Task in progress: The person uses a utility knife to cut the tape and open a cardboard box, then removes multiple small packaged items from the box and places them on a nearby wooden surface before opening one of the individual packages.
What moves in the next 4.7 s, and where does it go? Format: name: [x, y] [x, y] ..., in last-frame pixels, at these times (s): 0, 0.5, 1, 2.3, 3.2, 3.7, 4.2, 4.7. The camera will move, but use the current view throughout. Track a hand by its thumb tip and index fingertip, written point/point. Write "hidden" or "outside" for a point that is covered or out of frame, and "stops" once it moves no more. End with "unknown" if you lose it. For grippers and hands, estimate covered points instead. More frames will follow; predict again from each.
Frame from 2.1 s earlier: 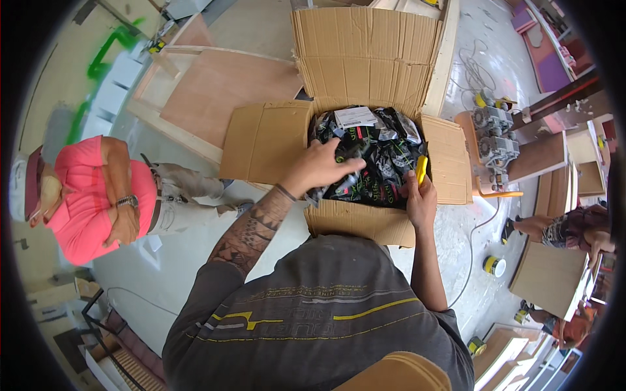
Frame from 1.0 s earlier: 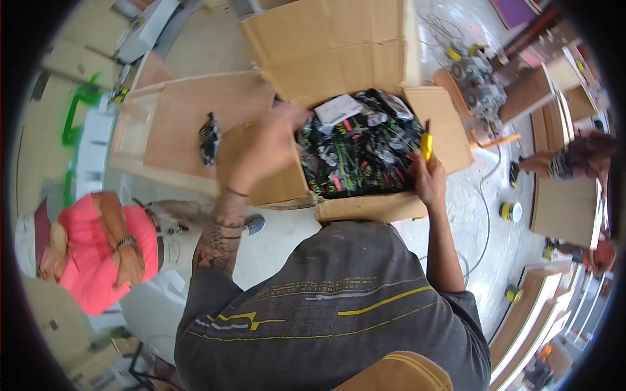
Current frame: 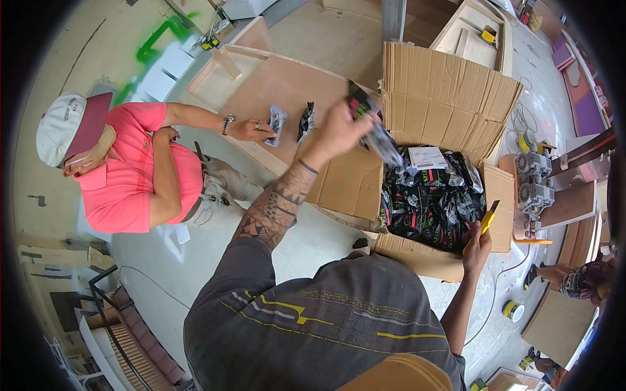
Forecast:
bunch of black hinge packets: [373, 123] [280, 94] [293, 118] hidden hidden hidden hidden hidden
bunch of black hinge packets: hidden hidden hidden [333, 103] [286, 115] hidden hidden hidden
bunch of black hinge packets: hidden hidden hidden hidden [408, 174] [292, 100] [297, 111] [297, 111]
left hand: [367, 118]/[367, 114] [294, 93]/[281, 96] [366, 121]/[361, 103] [320, 105]/[321, 97] [412, 179]/[403, 165] [299, 108]/[288, 94] [407, 200]/[407, 177] [424, 205]/[441, 178]

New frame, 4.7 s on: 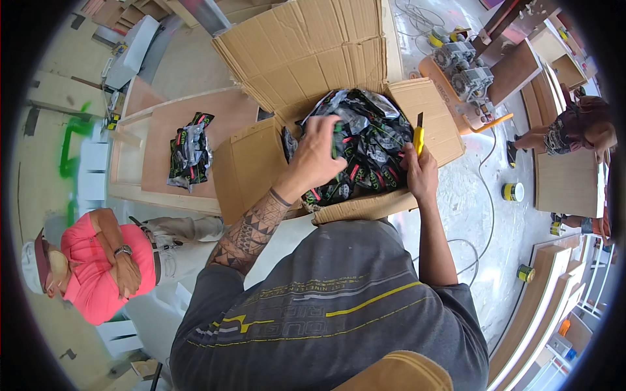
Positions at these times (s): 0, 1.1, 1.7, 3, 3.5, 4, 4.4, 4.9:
yellow utility knife: [419, 137] [402, 141] [404, 136] [397, 126] [403, 101] [386, 96] [371, 91] [409, 101]
bunch of black hinge packets: [333, 139] [178, 144] [190, 147] hidden hidden hidden hidden hidden
bunch of black hinge packets: hidden hidden hidden hidden [326, 106] [314, 129] [168, 129] [183, 128]
left hand: [341, 159]/[341, 125] [198, 138]/[161, 127] [300, 141]/[280, 108] [215, 116]/[191, 106] [349, 111]/[330, 101] [339, 142]/[321, 121] [181, 131]/[167, 125] [190, 111]/[178, 110]
right hand: [408, 142]/[408, 154] [387, 163]/[410, 150] [385, 166]/[402, 154] [384, 160]/[395, 142] [386, 126]/[398, 111] [388, 124]/[400, 112] [370, 121]/[385, 104] [384, 128]/[396, 121]

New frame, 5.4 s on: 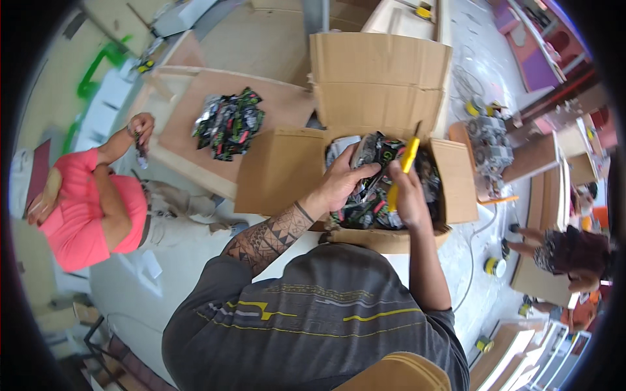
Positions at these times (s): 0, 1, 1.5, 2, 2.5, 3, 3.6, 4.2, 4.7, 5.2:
yellow utility knife: [408, 158] [446, 172] [452, 190] [433, 171] [405, 143] [421, 158] [402, 158] [417, 165] [411, 172] [425, 176]
bunch of black hinge packets: [374, 154] [276, 105] hidden hidden hidden hidden hidden hidden hidden hidden
bunch of silvery hinge packets: hidden hidden [408, 131] [356, 104] [263, 114] stops
bunch of black hinge packets: hidden hidden hidden hidden hidden [402, 167] [349, 133] [240, 102] hidden hidden
bunch of black hinge packets: hidden hidden hidden hidden hidden hidden hidden hidden [397, 188] [368, 145]
left hand: [374, 161]/[371, 145] [362, 127]/[350, 116] [400, 144]/[395, 132] [349, 111]/[333, 95] [260, 105]/[255, 88] [392, 166]/[379, 152] [352, 148]/[340, 129] [266, 115]/[257, 104] [393, 184]/[381, 164] [378, 153]/[377, 148]
right hand: [395, 162]/[389, 165] [437, 185]/[444, 186] [420, 183]/[433, 190] [417, 182]/[425, 179] [389, 168]/[408, 161] [405, 179]/[416, 174] [369, 166]/[385, 170] [406, 177]/[415, 177] [411, 195]/[421, 186] [390, 178]/[405, 185]

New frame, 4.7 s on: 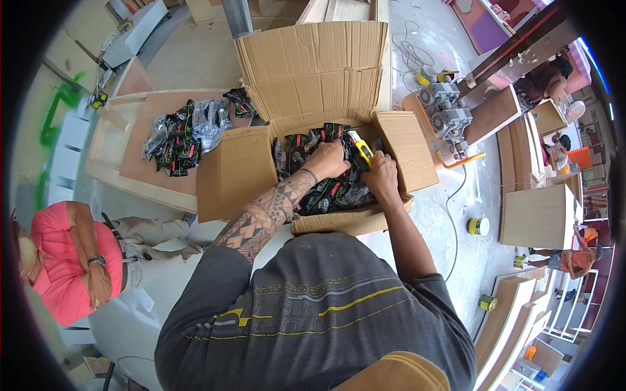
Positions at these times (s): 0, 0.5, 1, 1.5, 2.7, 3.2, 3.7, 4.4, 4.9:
yellow utility knife: [363, 150] [371, 149] [325, 156] [313, 147] [369, 155] [362, 134] [340, 148] [341, 127] [322, 109]
bunch of black hinge packets: [352, 168] [308, 132] [138, 114] [160, 131] [154, 142] [154, 142] [154, 142] hidden hidden
bunch of black hinge packets: hidden hidden hidden hidden [333, 145] [254, 132] [106, 138] [159, 130] hidden
bunch of black hinge packets: hidden hidden hidden hidden hidden hidden hidden [329, 141] [265, 119]
left hand: [347, 165]/[332, 148] [319, 137]/[319, 133] [154, 118]/[128, 108] [158, 116]/[152, 118] [337, 155]/[340, 141] [253, 127]/[247, 118] [117, 133]/[101, 143] [171, 123]/[156, 114] [274, 133]/[264, 112]
right hand: [368, 171]/[376, 161] [337, 158]/[353, 162] [323, 172]/[335, 164] [309, 169]/[326, 151] [354, 173]/[364, 166] [337, 150]/[338, 145] [333, 163]/[341, 160] [328, 149]/[343, 141] [309, 107]/[297, 119]

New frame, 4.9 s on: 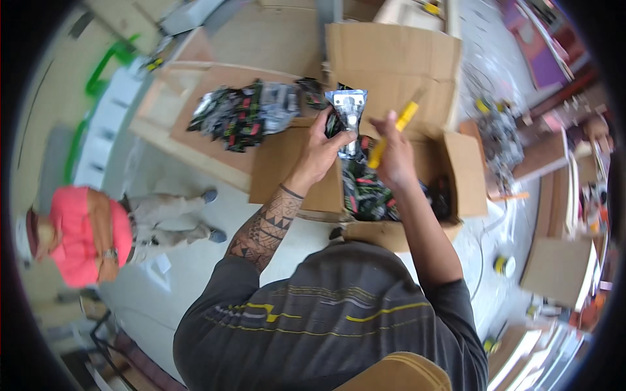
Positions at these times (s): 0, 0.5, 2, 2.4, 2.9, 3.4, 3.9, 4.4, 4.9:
yellow utility knife: [403, 119] [373, 142] [436, 148] [383, 182] [414, 175] [439, 144] [363, 165] [352, 176] [406, 173]
bunch of black hinge packets: [345, 115] [226, 87] hidden hidden hidden hidden hidden hidden hidden
bunch of silvery hinge packets: hidden [362, 153] [401, 140] [232, 77] [254, 90] [237, 105] hidden hidden hidden
bunch of black hinge packets: hidden hidden hidden hidden [394, 177] [379, 137] [233, 97] [245, 93] [245, 101]
bunch of black hinge packets: hidden hidden hidden hidden hidden hidden [349, 179] [351, 174] [374, 172]
left hand: [353, 132]/[344, 108] [226, 91]/[217, 76] [397, 150]/[386, 112] [250, 81]/[225, 64] [269, 86]/[248, 73] [380, 141]/[382, 134] [247, 95]/[222, 84] [262, 84]/[247, 77] [357, 176]/[349, 155]
right hand: [392, 114]/[375, 124] [360, 164]/[382, 156] [410, 148]/[422, 153] [382, 202]/[385, 172] [404, 192]/[412, 179] [398, 152]/[417, 160] [351, 200]/[373, 182] [348, 207]/[367, 188] [383, 201]/[389, 194]

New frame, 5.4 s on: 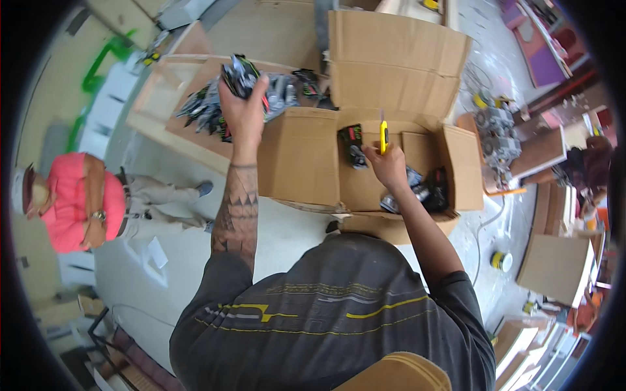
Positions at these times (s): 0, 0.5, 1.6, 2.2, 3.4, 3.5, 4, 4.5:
yellow utility knife: [383, 135] [371, 136] [410, 164] [422, 149] [490, 181] [498, 172] [491, 139] [469, 150]
large cardboard box: [391, 164] [391, 164] [391, 164] [391, 164] [409, 158] [413, 157] [440, 135] [397, 141]
bunch of black hinge packets: [243, 80] [224, 86] [243, 86] [243, 86] hidden hidden hidden hidden
bunch of black hinge packets: [352, 145] [363, 151] [403, 176] [396, 143] [425, 177] [420, 183] [417, 179] [385, 169]
left hand: [265, 76]/[238, 69] [235, 88]/[216, 81] [385, 192]/[382, 179] [403, 149]/[393, 139] [426, 188]/[425, 186] [432, 172]/[432, 168] [402, 131]/[413, 131] [394, 158]/[387, 147]
right hand: [362, 148]/[372, 151] [374, 165]/[386, 149] [410, 197]/[421, 176] [394, 166]/[403, 150] [471, 189]/[475, 190] [486, 179]/[489, 176] [479, 150]/[476, 145] [464, 149]/[459, 160]

